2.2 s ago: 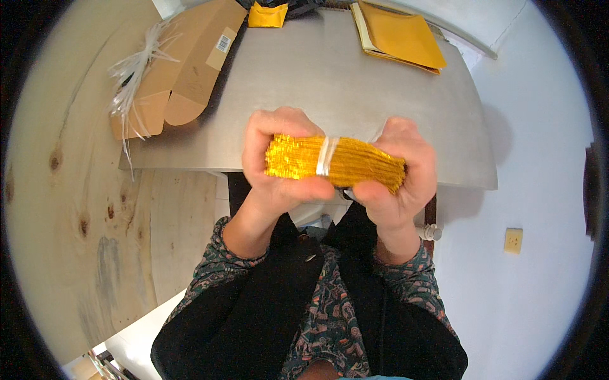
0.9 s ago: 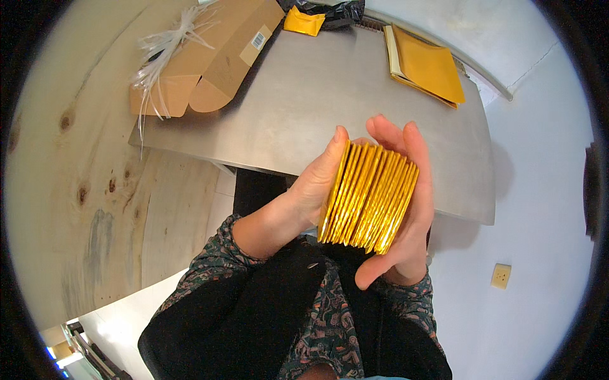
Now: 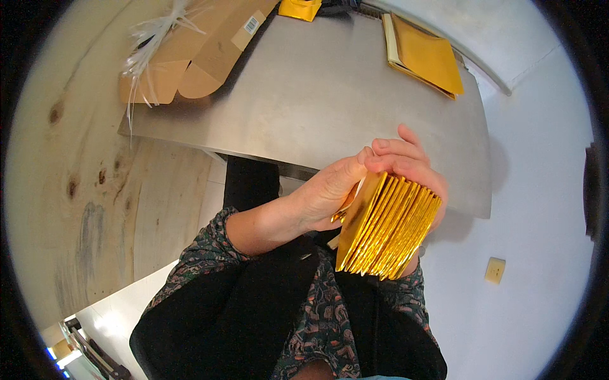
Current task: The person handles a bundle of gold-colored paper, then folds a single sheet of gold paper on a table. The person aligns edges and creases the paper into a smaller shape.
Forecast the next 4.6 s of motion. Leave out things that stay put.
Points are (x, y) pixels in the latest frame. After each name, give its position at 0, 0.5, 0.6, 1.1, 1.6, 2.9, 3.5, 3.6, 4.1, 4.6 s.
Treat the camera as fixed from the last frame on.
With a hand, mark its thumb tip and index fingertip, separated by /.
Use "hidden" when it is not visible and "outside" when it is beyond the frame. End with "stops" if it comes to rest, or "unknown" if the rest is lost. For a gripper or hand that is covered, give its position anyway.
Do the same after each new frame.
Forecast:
tied bundle of folded gold paper: (385, 220) (390, 220) (391, 219) (390, 218) (383, 200) (397, 163) (396, 168) (395, 165) (402, 159) (396, 157)
left hand: (365, 143)/(400, 159) (354, 143)/(398, 163) (353, 144)/(398, 163) (365, 146)/(399, 161) (344, 130)/(376, 146) (369, 247)/(370, 76) (384, 239)/(382, 85) (384, 234)/(379, 83) (398, 230)/(387, 79) (382, 202)/(382, 114)
right hand: (395, 185)/(379, 159) (378, 171)/(391, 166) (379, 173)/(394, 165) (383, 181)/(383, 161) (362, 212)/(405, 117) (403, 208)/(431, 148) (393, 205)/(421, 149) (397, 205)/(422, 147) (417, 193)/(424, 139) (445, 185)/(414, 130)

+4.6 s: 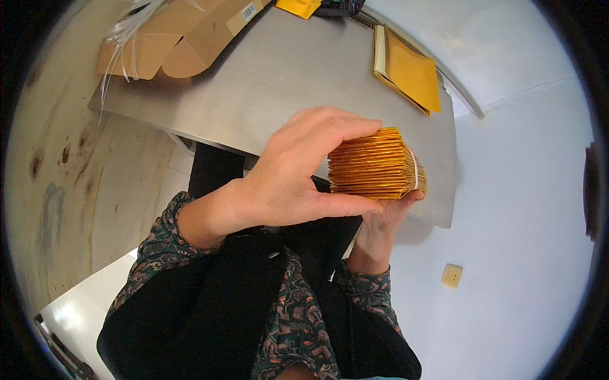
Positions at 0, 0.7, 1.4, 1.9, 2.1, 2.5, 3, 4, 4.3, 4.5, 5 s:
tied bundle of folded gold paper: (379, 165) (383, 158) (370, 154) (377, 153) (394, 166) (414, 201) (394, 148) (457, 105) (448, 95) stops
left hand: (363, 207)/(380, 126) (357, 198)/(372, 113) (328, 178)/(353, 135) (336, 173)/(350, 104) (338, 181)/(361, 113) (346, 178)/(393, 138) (364, 113)/(369, 131) (338, 98)/(341, 112) (342, 102)/(347, 115) (341, 104)/(346, 117) (339, 101)/(342, 112)
right hand: (420, 196)/(393, 141) (415, 197)/(403, 141) (365, 163)/(377, 132) (380, 165)/(388, 132) (387, 197)/(408, 138) (378, 230)/(434, 150) (418, 201)/(469, 147) (456, 113)/(453, 116) (446, 103)/(448, 108) (458, 106)/(463, 109) (379, 89)/(393, 72)

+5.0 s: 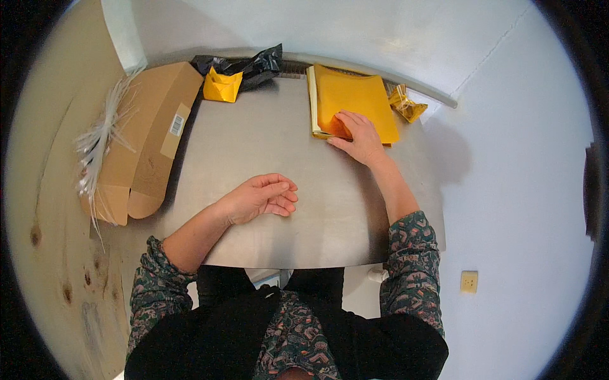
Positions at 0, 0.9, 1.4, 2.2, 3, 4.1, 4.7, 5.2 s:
gold paper sheet with cream back: (354, 103) (354, 104) (354, 104) (354, 104) (354, 103) (339, 155) (298, 222) (299, 224)
left hand: (285, 182)/(294, 189) (285, 188)/(294, 193) (284, 194)/(293, 198) (286, 202)/(294, 203) (290, 193)/(297, 195) (244, 134)/(254, 132) (256, 197)/(247, 163) (257, 230)/(262, 213)
right hand: (330, 139)/(339, 113) (413, 116)/(425, 113) (420, 110)/(426, 95) (404, 112)/(404, 91) (340, 147)/(347, 118) (385, 150)/(374, 148) (354, 208)/(360, 188) (405, 131)/(416, 121)

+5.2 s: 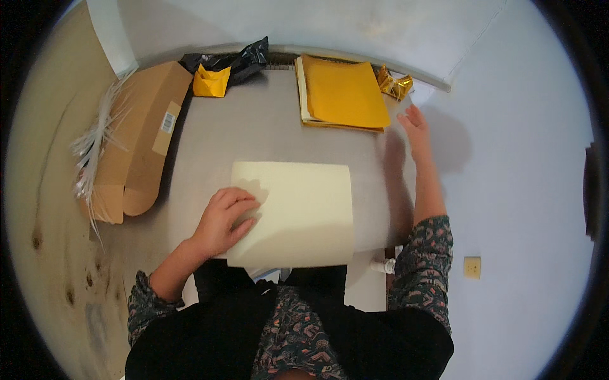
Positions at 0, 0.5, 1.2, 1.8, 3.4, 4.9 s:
tied bundle of folded gold paper: (394, 85) (394, 85) (407, 65) (403, 81) stops
gold paper sheet with cream back: (291, 214) (289, 220) (285, 222) (287, 221) (297, 204) (300, 201)
left hand: (251, 222)/(255, 204) (242, 230)/(248, 215) (238, 230)/(246, 217) (238, 229)/(247, 216) (247, 258)/(255, 238) (244, 198)/(233, 179)
right hand: (398, 116)/(409, 106) (402, 90)/(403, 84) (423, 70)/(403, 75) (411, 87)/(414, 85) (345, 257)/(329, 233) (364, 196)/(369, 176)

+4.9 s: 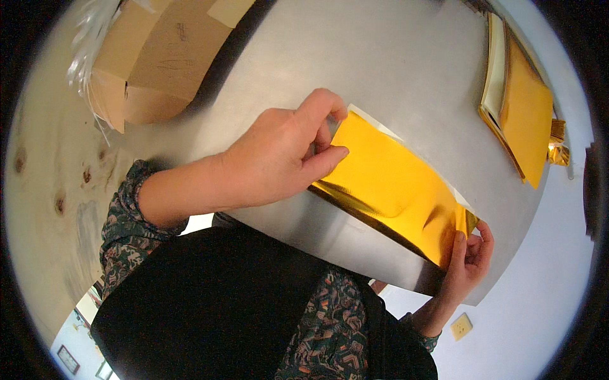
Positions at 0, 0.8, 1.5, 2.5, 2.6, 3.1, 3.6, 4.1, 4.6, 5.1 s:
gold paper sheet with cream back: (400, 185) (402, 179) (401, 184) (387, 160) (386, 157) (405, 175) (404, 177) (399, 183) stops
left hand: (339, 152)/(339, 115) (345, 132)/(349, 111) (332, 132)/(334, 117) (339, 94)/(352, 50) (341, 96)/(352, 56) (329, 137)/(345, 133) (311, 174)/(323, 176) (300, 182)/(318, 188) (295, 214)/(317, 199) (293, 212)/(313, 196)
right hand: (459, 232)/(480, 217) (458, 219)/(474, 205) (475, 206)/(472, 195) (453, 159)/(473, 128) (455, 159)/(472, 128) (468, 206)/(475, 200) (470, 224)/(469, 207) (471, 233)/(469, 215) stops

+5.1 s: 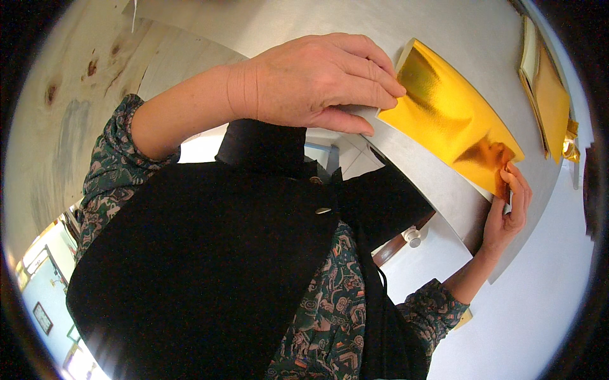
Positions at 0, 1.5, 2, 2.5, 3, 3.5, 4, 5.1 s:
left hand: (359, 122)/(390, 101) (355, 85)/(374, 89) (347, 84)/(364, 83) (352, 94)/(374, 85) (367, 110)/(394, 98) (358, 99)/(391, 92) (361, 100)/(394, 91) (414, 110)/(450, 107)
right hand: (503, 190)/(505, 172) (499, 188)/(496, 169) (494, 183)/(493, 166) (489, 185)/(493, 168) (491, 189)/(495, 173) (494, 189)/(495, 174) (495, 191)/(496, 176) (484, 195)/(492, 181)

